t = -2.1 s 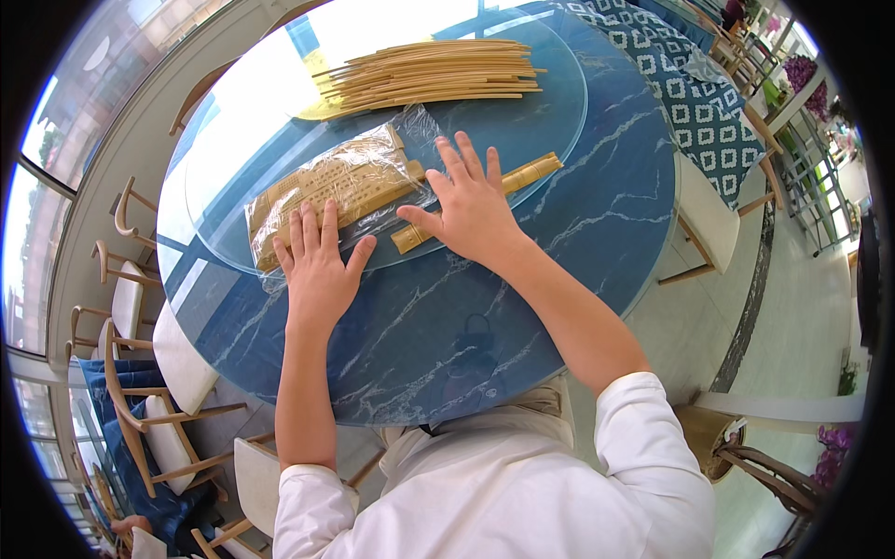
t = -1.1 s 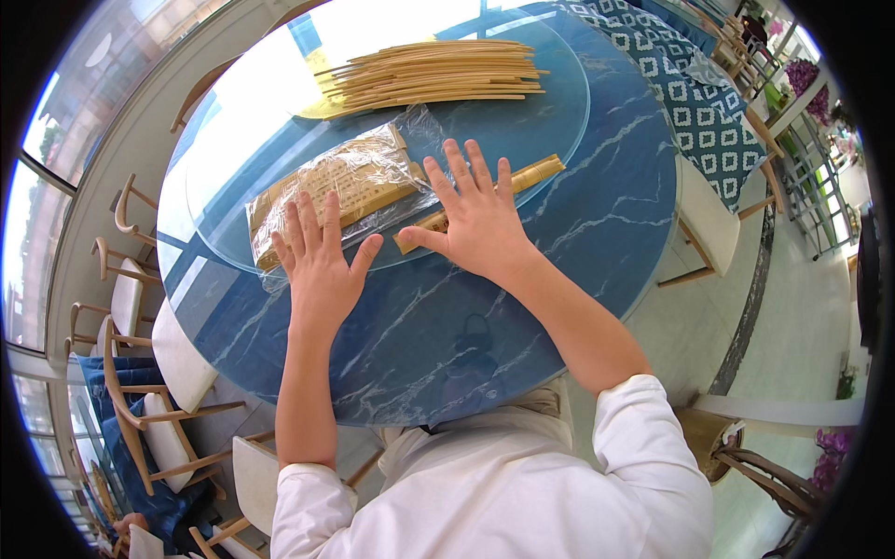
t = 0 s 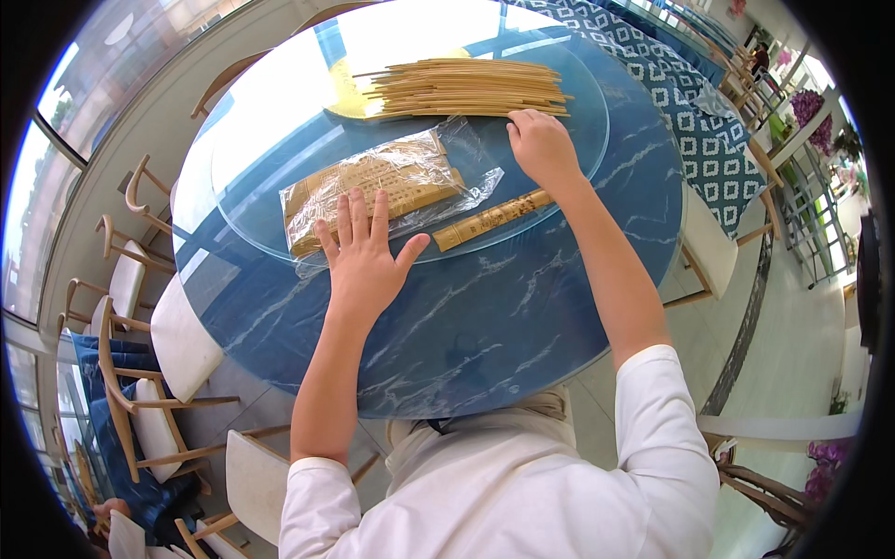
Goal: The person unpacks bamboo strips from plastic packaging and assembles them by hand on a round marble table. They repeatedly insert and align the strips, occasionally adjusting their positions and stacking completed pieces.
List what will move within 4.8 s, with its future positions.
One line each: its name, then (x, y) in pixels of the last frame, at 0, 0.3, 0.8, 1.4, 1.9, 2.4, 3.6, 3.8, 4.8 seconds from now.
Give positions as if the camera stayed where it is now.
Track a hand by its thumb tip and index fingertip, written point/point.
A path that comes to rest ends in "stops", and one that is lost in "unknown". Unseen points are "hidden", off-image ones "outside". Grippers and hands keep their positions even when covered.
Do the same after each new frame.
bamboo chopstick: hidden hidden (481, 123) (493, 88) (420, 159) (421, 159) (524, 92) (491, 115) (560, 106)
bamboo chopstick: hidden hidden (507, 125) (519, 103) (451, 162) (452, 163) (544, 119) (509, 154) (571, 137)
brown paper chopstick sleeve: hidden hidden hidden hidden hidden hidden (468, 200) (445, 255) (436, 188)
right hand: (509, 125)/(511, 116) (523, 117)/(523, 115) (527, 129)/(523, 119) (523, 127)/(527, 119) (462, 190)/(458, 174) (463, 191)/(456, 174) (498, 169)/(496, 158) (455, 217)/(453, 208) (527, 170)/(522, 169)

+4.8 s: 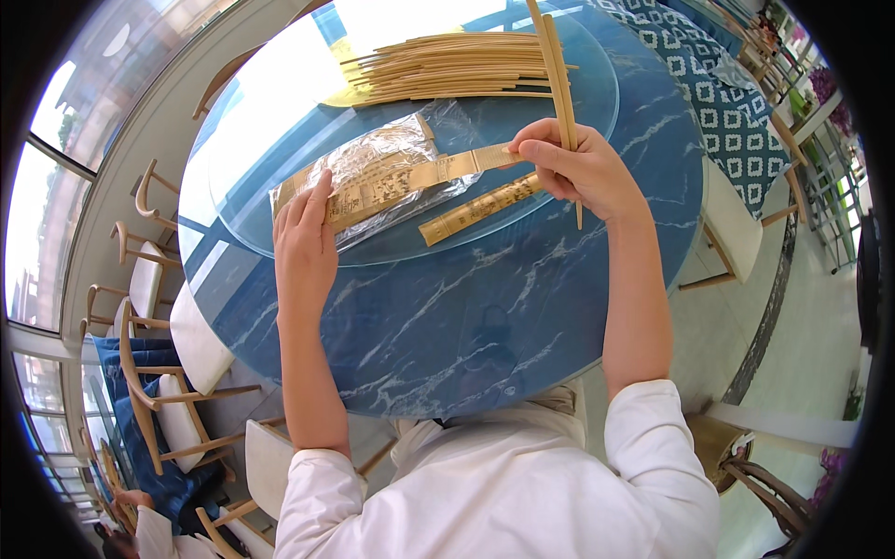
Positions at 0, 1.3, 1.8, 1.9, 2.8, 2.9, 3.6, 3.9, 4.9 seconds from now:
bamboo chopstick: (552, 77) (492, 148) (500, 149) (497, 149) (482, 139) (477, 168) (500, 200) (504, 204) (469, 188)
bamboo chopstick: (568, 112) (531, 144) (532, 146) (529, 147) (528, 152) (527, 171) (539, 204) (535, 208) (514, 200)
brown paper chopstick sleeve: (420, 177) (409, 216) (405, 218) (398, 220) (404, 205) (402, 211) (402, 227) (402, 228) (427, 255)
left hand: (321, 215)/(328, 174) (415, 232)/(380, 184) (449, 222)/(442, 179) (467, 218)/(461, 178) (443, 203)/(424, 175) (439, 210)/(417, 183) (432, 233)/(409, 211) (429, 237)/(410, 211) (460, 263)/(446, 229)
right hand: (518, 152)/(514, 151) (535, 146)/(526, 137) (523, 150)/(517, 139) (512, 150)/(505, 140) (517, 162)/(512, 145) (514, 182)/(509, 165) (535, 212)/(531, 197) (536, 214)/(534, 202) (469, 222)/(487, 238)

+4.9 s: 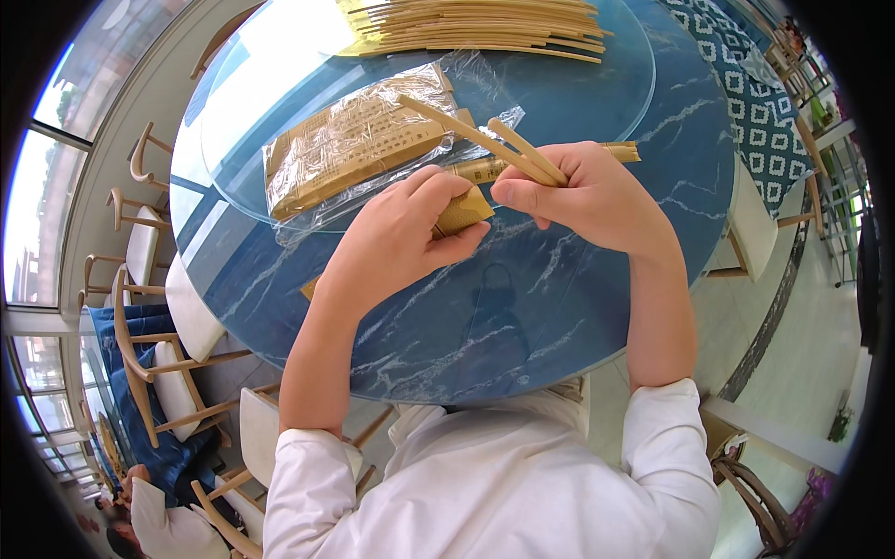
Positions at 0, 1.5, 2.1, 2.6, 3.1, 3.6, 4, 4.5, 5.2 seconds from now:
bamboo chopstick: (496, 148) (506, 125) (502, 129) (475, 145) (460, 167) (485, 133) (483, 137) (509, 172) (540, 217)
bamboo chopstick: (550, 168) (546, 171) (543, 173) (525, 179) (517, 191) (538, 174) (535, 176) (546, 172) (564, 200)
brown paper chopstick sleeve: (441, 224) (409, 226) (407, 228) (404, 250) (398, 306) (422, 273) (416, 275) (425, 292) (374, 267)
left hand: (478, 235)/(465, 194) (476, 232)/(485, 197) (480, 229)/(481, 207) (483, 230)/(483, 220) (486, 234)/(486, 217) (487, 229)/(476, 197) (492, 235)/(469, 236) (477, 209)/(506, 232) (434, 203)/(456, 226)
right hand: (496, 189)/(514, 208) (496, 201)/(494, 210) (490, 205)/(495, 221) (495, 214)/(503, 226) (500, 215)/(508, 219) (500, 204)/(512, 219) (496, 215)/(497, 211) (501, 211)/(498, 213) (558, 215)/(560, 234)

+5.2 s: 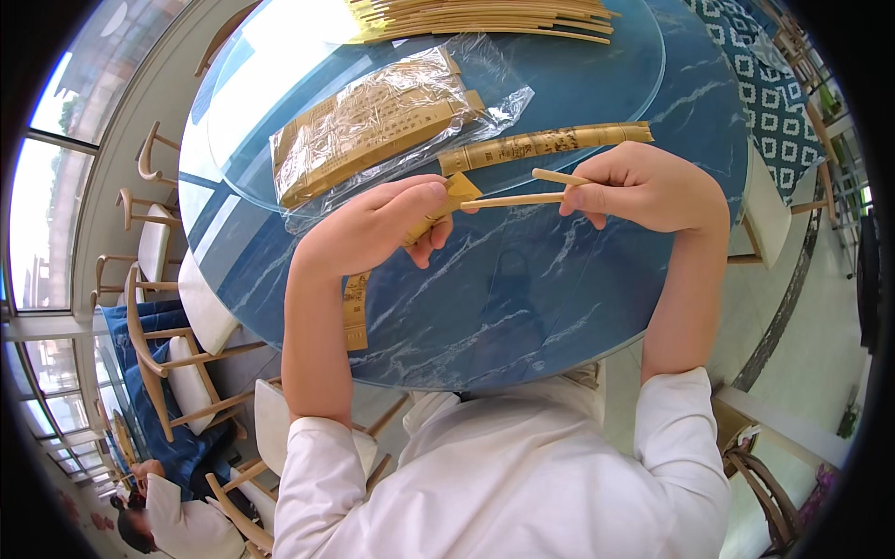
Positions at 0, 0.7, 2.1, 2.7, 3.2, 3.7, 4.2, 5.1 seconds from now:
bamboo chopstick: (552, 198) (553, 191) (531, 232) (536, 230) (531, 231) (529, 221) (503, 226) (516, 119)
bamboo chopstick: (576, 180) (581, 178) (607, 218) (610, 214) (613, 215) (612, 208) (595, 211) (652, 126)
brown paper chopstick sleeve: (385, 252) (386, 248) (389, 264) (391, 265) (391, 255) (437, 224) (438, 222) (356, 225)
left hand: (444, 185)/(468, 209) (452, 206)/(470, 211) (455, 259)/(488, 216) (451, 243)/(491, 212) (451, 249)/(489, 194) (449, 233)/(489, 183) (460, 234)/(492, 190) (406, 184)/(410, 117)
right hand: (570, 196)/(573, 216) (573, 192)/(578, 210) (553, 230)/(566, 249) (560, 228)/(578, 247) (552, 229)/(580, 246) (555, 218)/(579, 235) (523, 225)/(548, 230) (603, 71)/(589, 80)

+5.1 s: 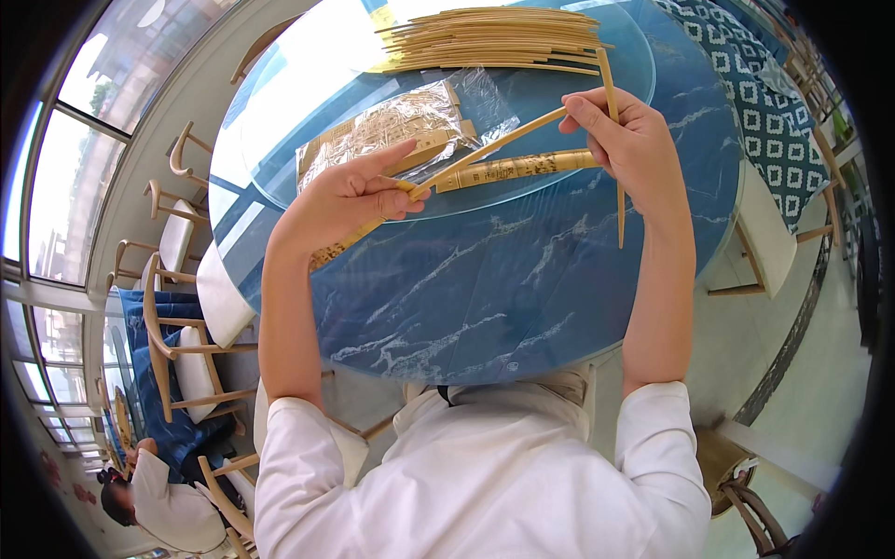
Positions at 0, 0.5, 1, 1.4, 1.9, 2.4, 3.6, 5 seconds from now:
bamboo chopstick: (496, 144) (478, 182) hidden hidden hidden hidden hidden hidden
bamboo chopstick: (618, 147) (512, 166) (507, 187) (524, 167) (540, 163) (534, 160) (584, 136) (499, 141)
brown paper chopstick sleeve: (361, 228) (397, 227) (409, 222) (453, 198) (430, 218) (421, 218) (427, 215) (391, 215)
left hand: (404, 197)/(412, 141) (459, 186)/(467, 142) (473, 182)/(471, 136) (485, 203)/(493, 153) (472, 221)/(473, 184) (468, 223)/(447, 198) (462, 224)/(448, 199) (446, 198)/(428, 181)
right hand: (570, 99)/(562, 109) (490, 169)/(500, 191) (493, 194)/(493, 208) (503, 181)/(509, 191) (515, 180)/(528, 189) (537, 167)/(554, 171) (664, 80)/(658, 59) (564, 105)/(565, 90)

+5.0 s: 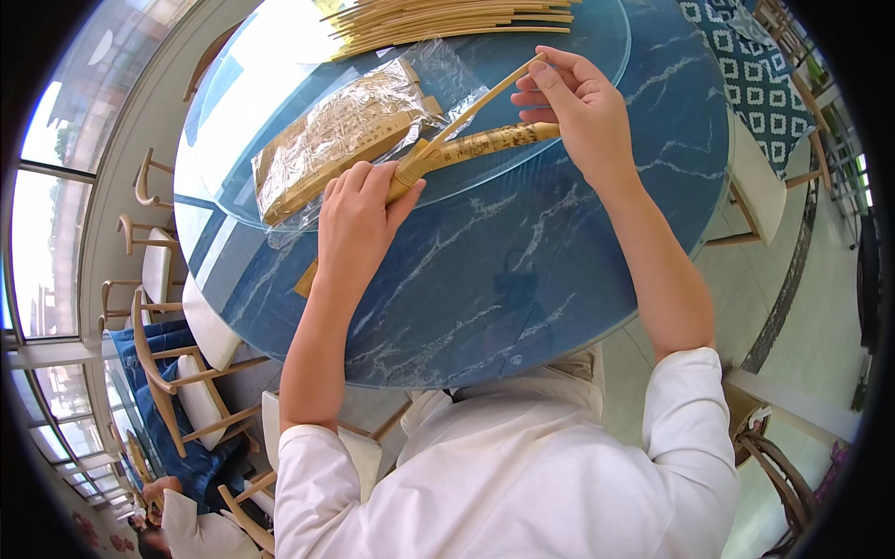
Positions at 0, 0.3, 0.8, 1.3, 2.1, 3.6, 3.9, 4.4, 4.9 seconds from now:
bamboo chopstick: (468, 115) (445, 132) (430, 133) hidden hidden hidden hidden hidden hidden
brown paper chopstick sleeve: (361, 214) (353, 220) (358, 214) (364, 216) (445, 140) (524, 150) (509, 153) (353, 78) (255, 118)
brown paper chopstick sleeve: (487, 141) (487, 141) (487, 141) (487, 141) (487, 141) (543, 146) (524, 145) (351, 61) (250, 114)
left hand: (418, 186)/(396, 170) (408, 187)/(380, 189) (411, 184)/(383, 189) (417, 189)/(389, 190) (551, 122)/(517, 107) (515, 175)/(525, 142) (493, 185)/(516, 140) (346, 107)/(350, 65) (258, 122)/(255, 106)
right hand: (538, 66)/(536, 50) (517, 83)/(501, 77) (463, 170)/(444, 128) (455, 198)/(433, 141) (577, 86)/(572, 101) (602, 128)/(593, 127) (601, 124)/(589, 125) (547, 39)/(523, 42) (473, 43)/(456, 46)

